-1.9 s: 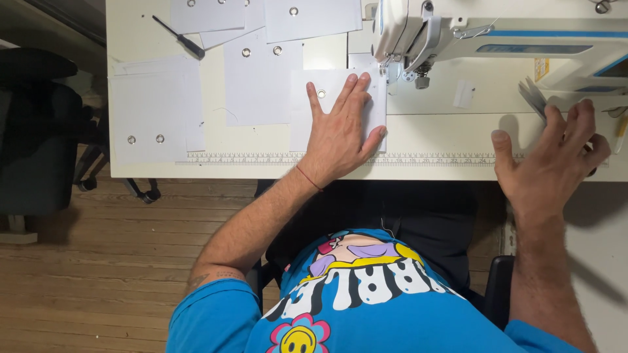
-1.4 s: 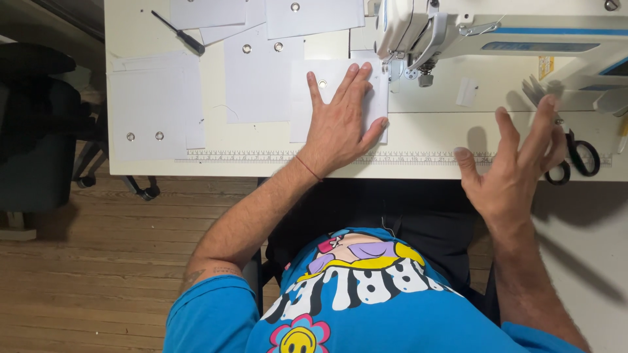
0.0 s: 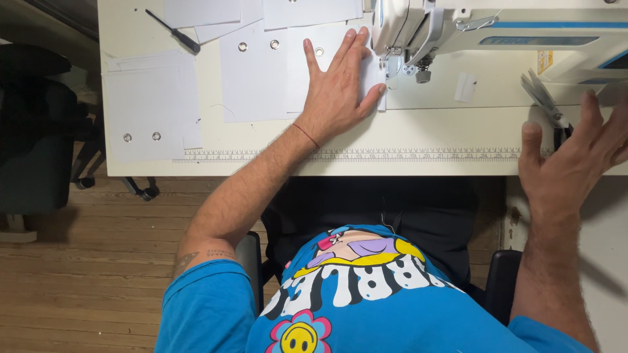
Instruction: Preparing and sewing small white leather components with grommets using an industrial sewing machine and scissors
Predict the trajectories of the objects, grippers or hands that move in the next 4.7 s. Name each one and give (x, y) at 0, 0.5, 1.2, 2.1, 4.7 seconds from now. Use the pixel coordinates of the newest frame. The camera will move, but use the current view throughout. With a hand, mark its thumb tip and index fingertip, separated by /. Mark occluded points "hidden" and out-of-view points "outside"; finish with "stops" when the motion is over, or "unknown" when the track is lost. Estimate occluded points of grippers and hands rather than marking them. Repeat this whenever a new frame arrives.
white leather piece with two grommets: (336, 69) (336, 57) (337, 41) (338, 36) (319, 42)
left hand: (383, 83)/(363, 33) (384, 76)/(376, 47) (372, 69)/(378, 36) (368, 45)/(372, 11) unknown
right hand: (529, 124)/(586, 94) (526, 124)/(581, 95) (527, 122)/(579, 95) (525, 122)/(575, 96) (508, 146)/(557, 119)

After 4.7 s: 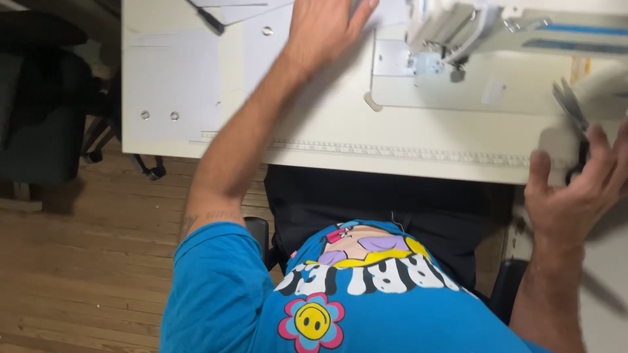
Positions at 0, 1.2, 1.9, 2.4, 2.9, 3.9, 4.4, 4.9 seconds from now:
white leather piece with two grommets: hidden (363, 142) (373, 152) (376, 158) (375, 156) (355, 157) (357, 148) (364, 138)
right hand: (538, 151)/(592, 127) (391, 118)/(394, 109) (412, 111)/(408, 107) (419, 110)/(414, 110) (425, 111)/(416, 113) (408, 195)/(406, 178) (405, 196)/(407, 177) (405, 195)/(406, 173)

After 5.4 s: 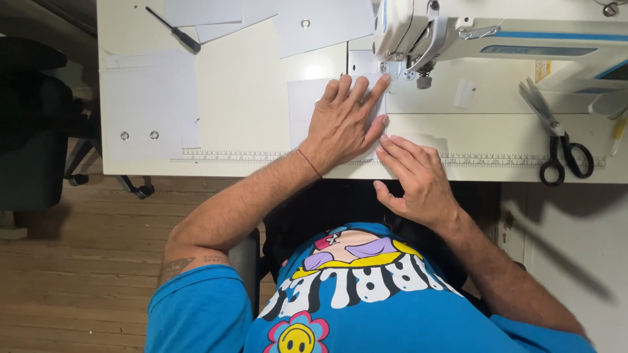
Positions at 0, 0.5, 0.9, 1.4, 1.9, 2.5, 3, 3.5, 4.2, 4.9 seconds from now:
white leather piece with two grommets: (338, 119) (338, 115) (337, 114) (337, 112) (336, 112) (336, 107) (336, 109) (337, 103) (338, 102) (337, 108)
left hand: (387, 118)/(386, 80) (387, 113)/(388, 75) (386, 113)/(387, 76) (380, 127)/(386, 104) (380, 124)/(382, 106) (379, 118)/(383, 100) (378, 122)/(382, 103) (375, 109)/(371, 91) (355, 34)/outside (396, 62)/(379, 39)
right hand: (374, 182)/(377, 150) (373, 178)/(376, 146) (373, 177)/(376, 147) (370, 182)/(377, 148) (526, 134)/(583, 106) (530, 140)/(580, 109) (521, 136)/(575, 113) (363, 184)/(378, 142) (365, 180)/(379, 144) (409, 129)/(414, 114)

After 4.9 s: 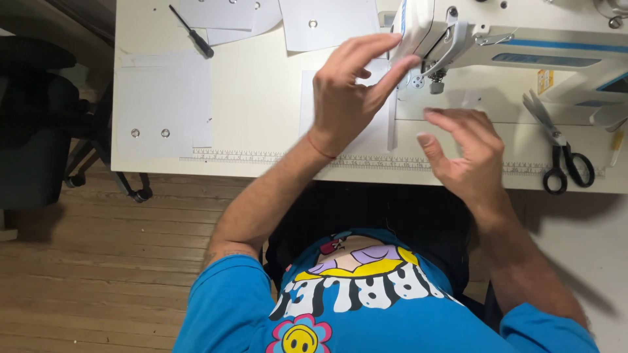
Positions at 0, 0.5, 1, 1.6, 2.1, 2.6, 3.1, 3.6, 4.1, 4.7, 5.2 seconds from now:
left hand: (413, 65)/(398, 42) (365, 110)/(362, 112) (365, 123)/(361, 125) (383, 113)/(380, 111) (416, 117)/(416, 114) (404, 115)/(405, 113) (386, 71)/(383, 74) (383, 68)/(381, 71) (388, 94)/(391, 91) (414, 149)/(410, 146) (399, 132)/(398, 131)
right hand: (422, 131)/(427, 116) (406, 102)/(393, 80) (397, 67)/(379, 80) (425, 119)/(422, 132) (408, 189)/(404, 207) (416, 91)/(409, 92) (393, 69)/(396, 79) (384, 69)/(386, 77) (416, 139)/(415, 146) (433, 148)/(435, 151) (422, 135)/(425, 132)

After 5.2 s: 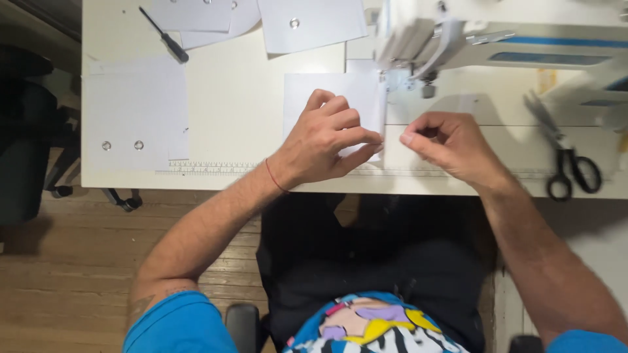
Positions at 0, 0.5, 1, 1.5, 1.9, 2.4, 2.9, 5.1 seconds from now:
black-handled scissors: (562, 145) (562, 145) (562, 145) (562, 145) (562, 145) (562, 145) (544, 182) (512, 127)
left hand: (377, 142)/(376, 142) (356, 104)/(352, 104) (355, 122)/(354, 104) (361, 116)/(358, 110) (354, 108)/(350, 106) (342, 106)/(337, 104) (340, 110)/(339, 109) (365, 73)/(345, 88)
right hand: (406, 142)/(409, 139) (399, 116)/(404, 112) (387, 117)/(386, 115) (377, 113)/(377, 122) (387, 100)/(384, 113) unknown

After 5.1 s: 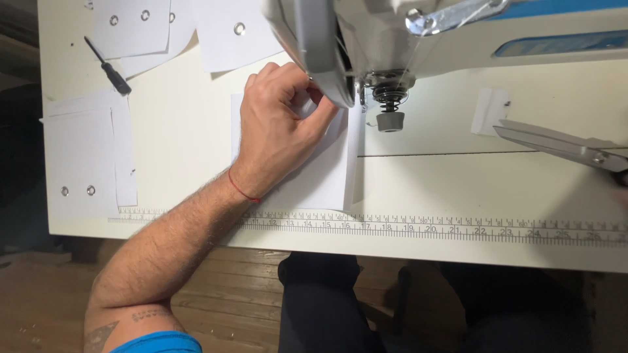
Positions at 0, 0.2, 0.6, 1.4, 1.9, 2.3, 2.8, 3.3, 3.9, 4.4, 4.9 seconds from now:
black-handled scissors: (597, 157) (589, 157) (579, 157) stops
left hand: (343, 86)/(315, 109) (340, 88)/(314, 125) (335, 93)/(308, 103) (329, 97)/(330, 99) (329, 98)/(330, 99) (331, 98)/(332, 100) (333, 99)/(334, 99) (339, 94)/(323, 111) (333, 95)/(324, 110) (337, 95)/(322, 104) (331, 97)/(320, 108)
right hand: (539, 183)/(551, 143) (446, 135)/(446, 117) (390, 103)/(413, 117) (368, 87)/(399, 85) (370, 87)/(400, 86) (373, 86)/(405, 83) (369, 89)/(397, 88) (371, 87)/(386, 77) (380, 87)/(377, 83) (377, 84)/(398, 87) (373, 90)/(396, 88)

